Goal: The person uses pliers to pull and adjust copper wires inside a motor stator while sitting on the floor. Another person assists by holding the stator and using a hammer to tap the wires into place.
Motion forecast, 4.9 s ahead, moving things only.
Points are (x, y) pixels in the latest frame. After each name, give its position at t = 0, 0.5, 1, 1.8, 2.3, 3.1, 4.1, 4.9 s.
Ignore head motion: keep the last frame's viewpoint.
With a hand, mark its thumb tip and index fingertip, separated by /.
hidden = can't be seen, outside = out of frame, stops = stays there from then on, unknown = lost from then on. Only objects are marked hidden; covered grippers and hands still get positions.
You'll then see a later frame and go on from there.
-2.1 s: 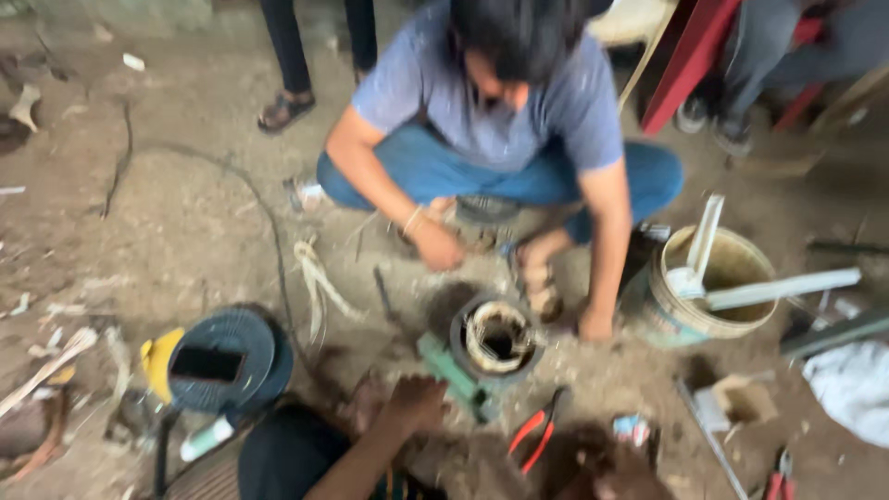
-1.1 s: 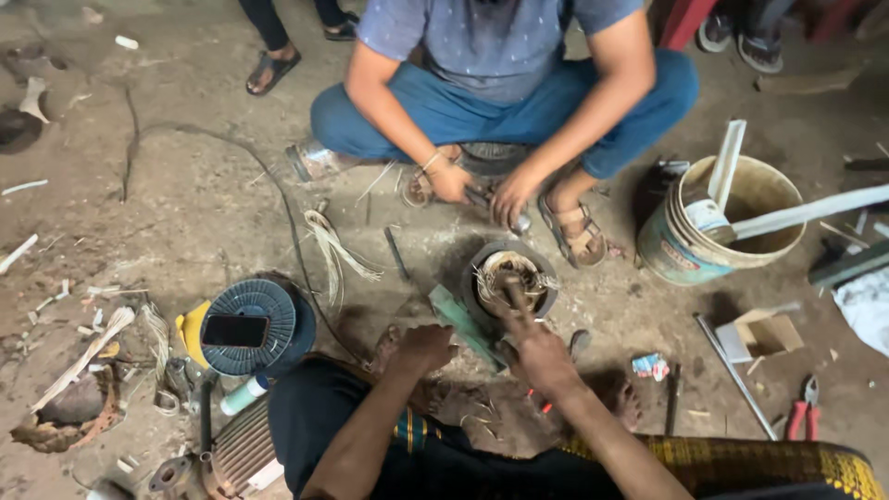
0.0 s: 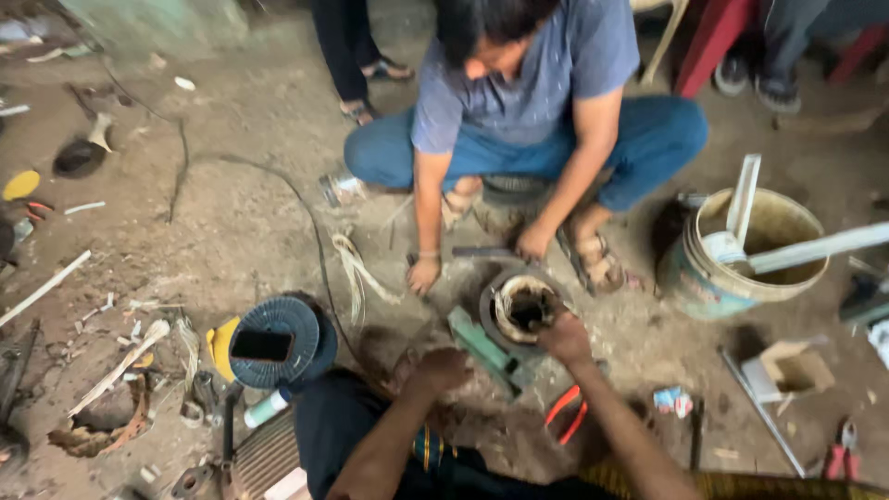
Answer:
left hand: (473, 374)/(464, 358) (462, 377)/(457, 361) (466, 381)/(450, 375) (466, 377)/(461, 365) (475, 375)/(469, 360) (496, 370)/(490, 350) (562, 404)/(561, 377) (541, 413)/(534, 387)
right hand: (532, 320)/(545, 288) (592, 321)/(546, 321) (604, 327)/(556, 328) (543, 360)/(551, 322) (603, 307)/(593, 322) (626, 416)/(620, 394) (633, 409)/(628, 411) (434, 334)/(417, 351)

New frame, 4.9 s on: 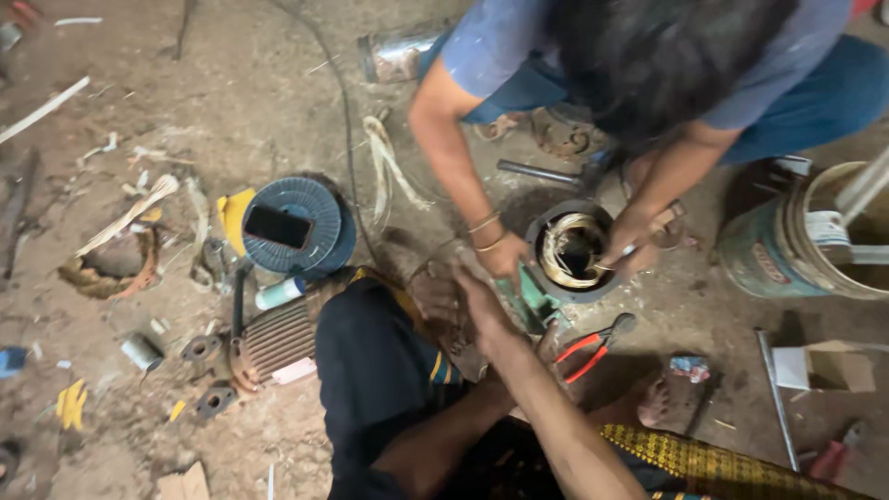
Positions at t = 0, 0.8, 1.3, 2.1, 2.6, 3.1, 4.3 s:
left hand: (541, 353)/(540, 327) (546, 341)/(545, 306) (563, 341)/(566, 309) (556, 335)/(570, 307) (557, 337)/(569, 307) (562, 335)/(573, 309) (560, 339)/(567, 322)
right hand: (454, 262)/(429, 273) (661, 378)/(639, 366) (585, 389)/(576, 380) (575, 389)/(569, 384) (580, 385)/(571, 381) (632, 271)/(638, 258) (603, 287)/(607, 273)

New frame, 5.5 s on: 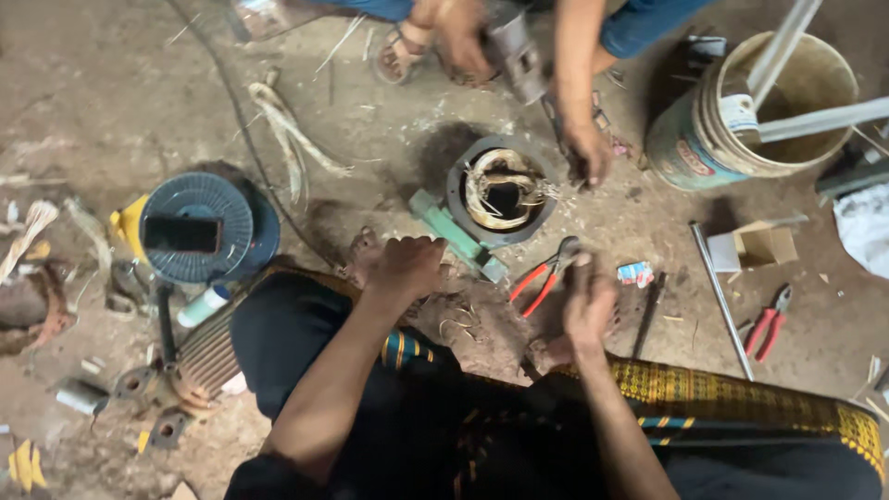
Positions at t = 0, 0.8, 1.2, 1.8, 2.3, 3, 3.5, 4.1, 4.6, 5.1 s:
left hand: (450, 266)/(441, 245) (439, 274)/(433, 247) (433, 275)/(431, 249) (485, 218)/(477, 197) (427, 220)/(436, 214) (444, 184)/(414, 170) (460, 163)/(448, 167) (464, 163)/(455, 176) (466, 166)/(454, 174) (460, 158)/(449, 170)
right hand: (587, 268)/(575, 268) (549, 335)/(553, 324) (542, 339)/(544, 325) (673, 173)/(774, 132) (568, 119)/(598, 80) (520, 196)/(512, 177) (508, 199)/(510, 187) (502, 196)/(493, 179) (512, 197)/(510, 176) (514, 183)/(512, 169)

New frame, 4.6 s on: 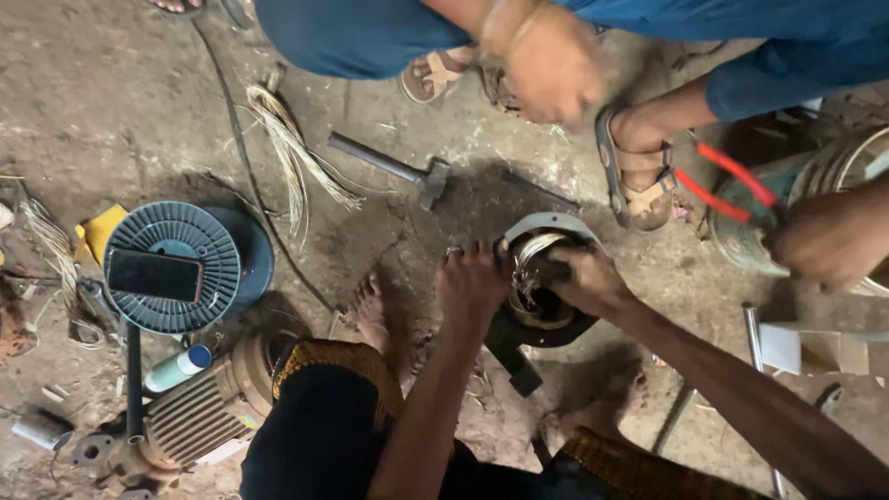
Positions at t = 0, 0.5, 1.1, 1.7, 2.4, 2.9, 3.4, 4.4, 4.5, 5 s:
motor stator with wire windings and green base: (547, 278) (542, 277) (552, 296) (543, 294) stops
left hand: (503, 250)/(486, 253) (496, 237)/(479, 243) (482, 251)/(477, 233) (514, 337)/(521, 324) (511, 404)/(499, 377) (496, 393)/(485, 366) (499, 393)/(486, 367) (500, 396)/(490, 367) (500, 394)/(491, 366) (501, 373)/(502, 338)
right hand: (549, 283)/(548, 253) (554, 271)/(555, 253) (593, 313)/(588, 302) (603, 299)/(585, 308) (606, 302)/(571, 302) (607, 426)/(585, 418) (587, 419)/(576, 407) (571, 422)/(561, 409) (569, 422)/(560, 409) (583, 404)/(598, 379)

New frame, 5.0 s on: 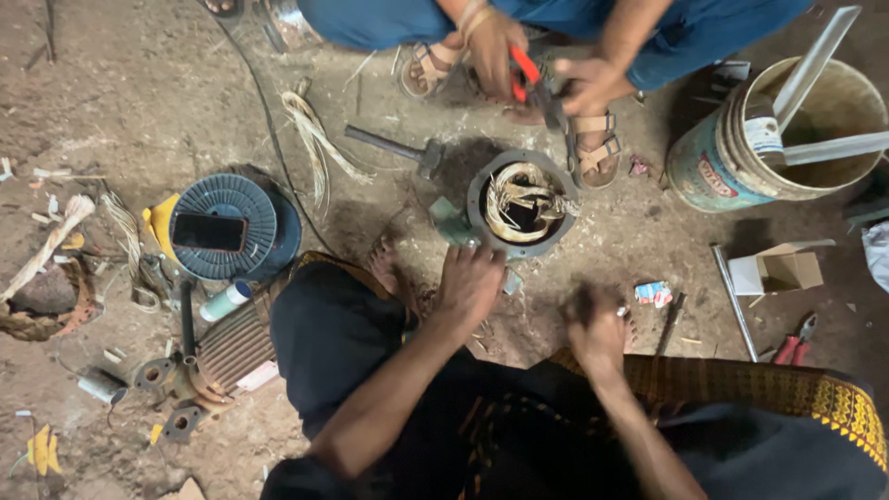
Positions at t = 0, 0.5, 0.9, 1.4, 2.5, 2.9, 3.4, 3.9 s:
left hand: (495, 282)/(494, 253) (525, 211)/(525, 198) (510, 191)/(499, 170) (506, 189)/(497, 180) (488, 239)/(491, 214) (444, 294)/(423, 284) (437, 285)/(422, 269) (441, 285)/(425, 267)
right hand: (567, 300)/(578, 280) (540, 228)/(547, 198) (545, 204)/(555, 197) (552, 203)/(566, 189) (565, 260)/(547, 222) (598, 360)/(594, 334) (598, 342)/(599, 318) (598, 339)/(600, 308)

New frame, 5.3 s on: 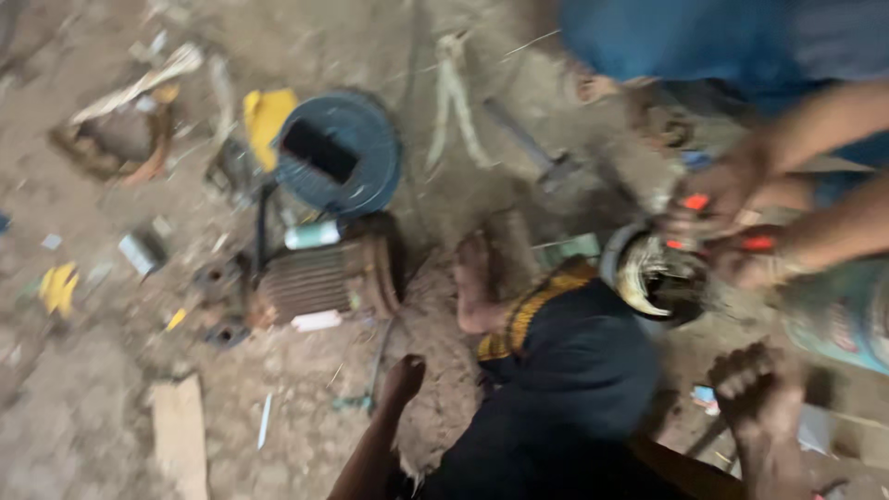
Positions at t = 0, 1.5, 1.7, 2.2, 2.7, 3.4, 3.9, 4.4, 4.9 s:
flat steel chisel: hidden (759, 244) (759, 244) (759, 244) (759, 244) (759, 244) (747, 288) (735, 339) (720, 395)
left hand: (426, 355)/(423, 350) (545, 324)/(542, 308) (554, 323)/(549, 309) (607, 340)/(608, 336) (600, 350)/(607, 332) (569, 357)/(574, 328) (615, 362)/(622, 329) (638, 363)/(643, 334) (645, 360)/(638, 341)
right hand: (717, 336)/(714, 354) (553, 395)/(557, 386) (561, 397)/(562, 393) (581, 389)/(572, 384) (699, 433)/(713, 446) (668, 273)/(679, 260) (676, 304)/(679, 306) (775, 417)/(779, 417) (736, 437)/(732, 434)

